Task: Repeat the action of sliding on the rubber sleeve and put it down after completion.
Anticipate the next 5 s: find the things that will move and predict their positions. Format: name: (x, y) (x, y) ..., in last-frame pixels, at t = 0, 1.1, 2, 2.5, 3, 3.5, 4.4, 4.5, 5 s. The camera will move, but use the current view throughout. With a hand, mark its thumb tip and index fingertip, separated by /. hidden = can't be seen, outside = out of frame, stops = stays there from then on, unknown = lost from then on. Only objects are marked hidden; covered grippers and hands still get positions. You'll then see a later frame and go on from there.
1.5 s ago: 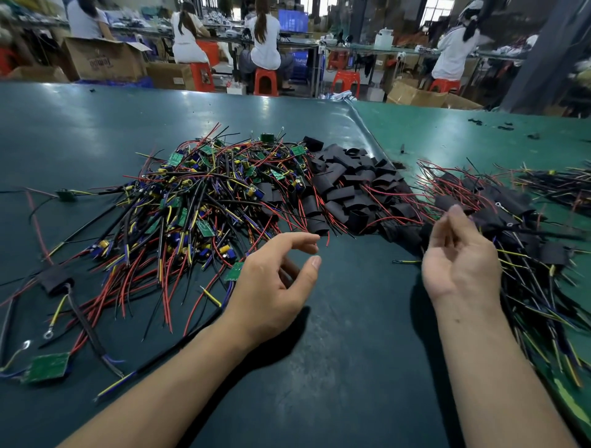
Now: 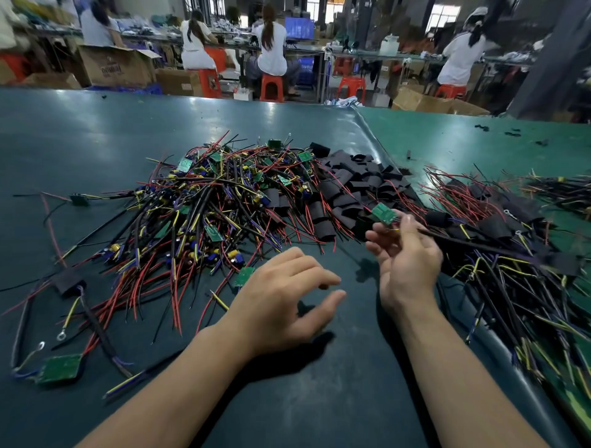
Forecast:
wire harness with small circuit board: (388, 218) (402, 221) (371, 221) (367, 229) (371, 224) (373, 222) (333, 236) (324, 241) (326, 243)
black rubber sleeve: hidden hidden (262, 236) (258, 227) (252, 226) (250, 227) (291, 243) (296, 243) (302, 250)
left hand: (340, 290)/(335, 273) (341, 230)/(342, 222) (271, 244)/(261, 221) (266, 240)/(254, 209) (264, 236)/(248, 205) (264, 237)/(244, 203) (295, 255)/(293, 222) (301, 256)/(298, 226) (309, 263)/(306, 232)
right hand: (407, 216)/(388, 218) (403, 212)/(410, 217) (375, 227)/(378, 209) (368, 231)/(370, 212) (372, 228)/(376, 209) (374, 229)/(375, 206) (342, 236)/(334, 219) (334, 240)/(331, 226) (335, 235)/(336, 237)

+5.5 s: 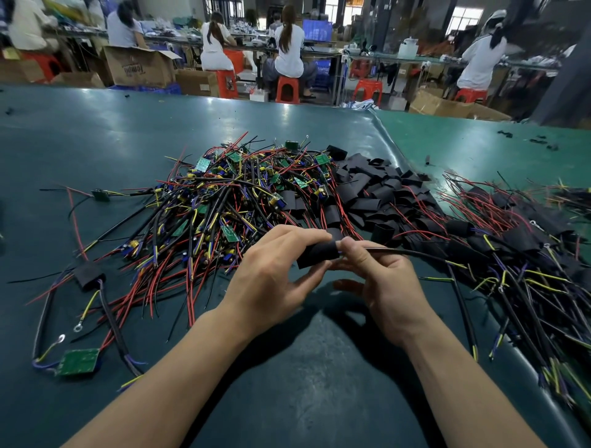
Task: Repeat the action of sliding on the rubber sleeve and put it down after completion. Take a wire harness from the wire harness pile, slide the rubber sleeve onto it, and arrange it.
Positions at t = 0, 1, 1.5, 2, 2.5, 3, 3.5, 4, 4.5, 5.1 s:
wire harness with small circuit board: (340, 249) (509, 252) (509, 252) (509, 252) (509, 252) (509, 252) (509, 252) (509, 252) hidden hidden
black rubber sleeve: (319, 254) (506, 234) stops
wire harness with small circuit board: hidden hidden hidden (248, 215) (319, 247) (324, 239) (370, 276) (403, 255) (433, 244) (442, 239)
left hand: (325, 260)/(323, 233) (318, 246)/(315, 227) (252, 237)/(238, 219) (239, 211)/(241, 205) (327, 250)/(331, 242) (344, 289)/(325, 268) (265, 264)/(264, 256) (292, 242)/(283, 247) (364, 233)/(358, 229) (363, 215)/(378, 189)
right hand: (346, 242)/(332, 249) (467, 227)/(464, 229) (422, 234)/(412, 232) (409, 234)/(399, 233) (332, 262)/(343, 216) (387, 224)/(372, 225) (413, 217)/(412, 226) (423, 225)/(416, 233) (464, 224)/(468, 222) (432, 228)/(460, 216)

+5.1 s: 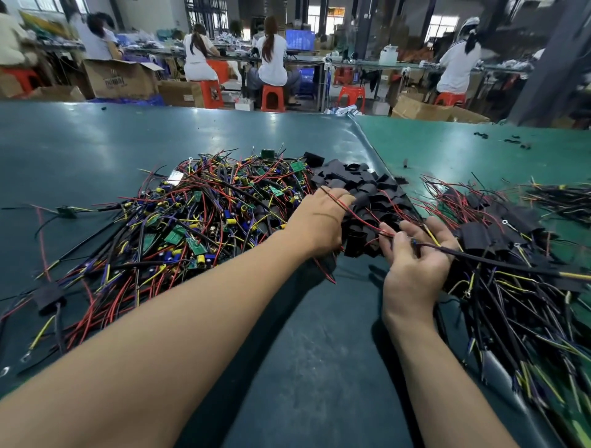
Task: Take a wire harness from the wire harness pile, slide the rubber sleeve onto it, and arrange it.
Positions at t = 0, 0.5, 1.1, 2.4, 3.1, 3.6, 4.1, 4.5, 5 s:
wire harness with small circuit board: (413, 243) (397, 243) (411, 242) (372, 254) (367, 253) (330, 262) (316, 260) (320, 258) (319, 256)
black rubber sleeve: hidden hidden hidden (258, 238) (281, 251) (299, 262) (299, 264) (306, 262) (308, 258)
left hand: (337, 221)/(352, 194) (333, 225)/(347, 215) (341, 213)/(344, 194) (268, 246)/(261, 211) (283, 265)/(287, 227) (303, 276)/(308, 235) (306, 274)/(314, 240) (310, 273)/(320, 238) (311, 271)/(317, 231)
right hand: (402, 233)/(429, 219) (382, 236)/(402, 216) (401, 233)/(425, 213) (352, 249)/(361, 231) (347, 246)/(348, 242) (335, 244)/(336, 231) (324, 254)/(326, 237) (328, 254)/(339, 248) (321, 246)/(317, 247)

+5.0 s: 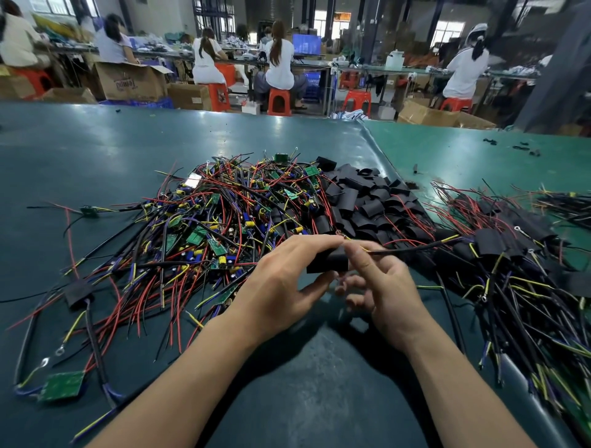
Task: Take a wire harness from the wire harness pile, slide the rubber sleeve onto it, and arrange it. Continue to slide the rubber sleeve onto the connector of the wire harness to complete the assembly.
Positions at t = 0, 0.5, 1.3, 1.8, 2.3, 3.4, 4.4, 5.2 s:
wire harness with small circuit board: (345, 258) (474, 250) (474, 250) (474, 250) (474, 250) hidden hidden hidden
black rubber sleeve: (328, 260) (468, 233) stops
wire harness with small circuit board: hidden hidden (266, 218) (363, 266) (424, 260) (418, 264) (408, 252) (397, 258)
black rubber sleeve: hidden hidden hidden hidden hidden hidden (319, 251) (286, 259)
left hand: (331, 272)/(338, 234) (321, 252)/(322, 233) (264, 223)/(254, 231) (350, 265)/(347, 253) (321, 261)/(313, 264) (358, 236)/(348, 218) (319, 261)/(319, 238) (287, 271)/(287, 241)
right hand: (343, 249)/(337, 250) (452, 231)/(443, 228) (389, 250)/(385, 241) (361, 240)/(356, 240) (426, 237)/(380, 242) (422, 242)/(424, 245) (381, 244)/(396, 228) (370, 261)/(378, 241)

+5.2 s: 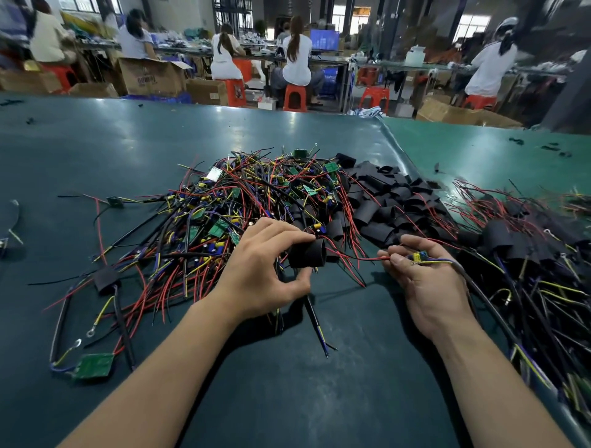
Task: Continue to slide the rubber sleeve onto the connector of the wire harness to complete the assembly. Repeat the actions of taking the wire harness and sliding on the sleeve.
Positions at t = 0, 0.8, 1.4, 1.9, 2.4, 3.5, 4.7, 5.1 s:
wire harness with small circuit board: (420, 258) (421, 253) (362, 265) (359, 251) (358, 253) (381, 243) (550, 268) (550, 268)
black rubber sleeve: (307, 254) (306, 255) (334, 263) (333, 257) (334, 259) (363, 239) (559, 248) (559, 248)
wire harness with small circuit board: hidden hidden hidden hidden hidden hidden (282, 246) (297, 237)
left hand: (309, 267)/(309, 237) (308, 267)/(307, 238) (334, 275)/(333, 253) (332, 270)/(329, 250) (333, 274)/(323, 262) (336, 260)/(329, 232) (269, 255)/(271, 227) (283, 240)/(288, 224)
right hand: (392, 259)/(401, 240) (388, 251)/(390, 244) (370, 249)/(370, 246) (371, 263)/(373, 247) (369, 264)/(371, 253) (372, 241)/(364, 258) (378, 252)/(372, 251) (375, 254)/(368, 252)

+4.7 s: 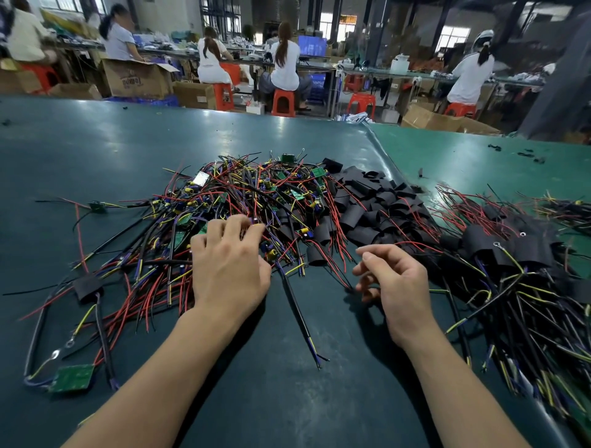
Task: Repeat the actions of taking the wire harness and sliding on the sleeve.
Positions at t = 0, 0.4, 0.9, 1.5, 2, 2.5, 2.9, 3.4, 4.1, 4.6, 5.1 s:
wire harness with small circuit board: (270, 251) (284, 242) (309, 233) (371, 223) (382, 239) (387, 242) (383, 241) (393, 244) (397, 245) (411, 240) (398, 245)
black rubber sleeve: hidden hidden hidden hidden hidden (316, 284) (312, 287) (297, 249) (294, 245) (293, 245) (298, 244)
left hand: (257, 260)/(258, 232) (270, 244)/(275, 229) (294, 229)/(301, 214) (318, 267)/(318, 227) (328, 281)/(329, 255) (317, 287)/(325, 269) (314, 290)/(325, 280) (299, 262)/(303, 228) (295, 257)/(293, 220) (295, 258)/(293, 220) (300, 259)/(298, 220)
right hand: (364, 256)/(357, 255) (360, 258)/(354, 256) (332, 268)/(341, 236) (364, 245)/(374, 235) (359, 264)/(364, 223) (397, 241)/(397, 232) (381, 247)/(388, 233) (387, 241)/(398, 232) (391, 241)/(406, 235) (403, 237)/(420, 231) (390, 243)/(406, 236)

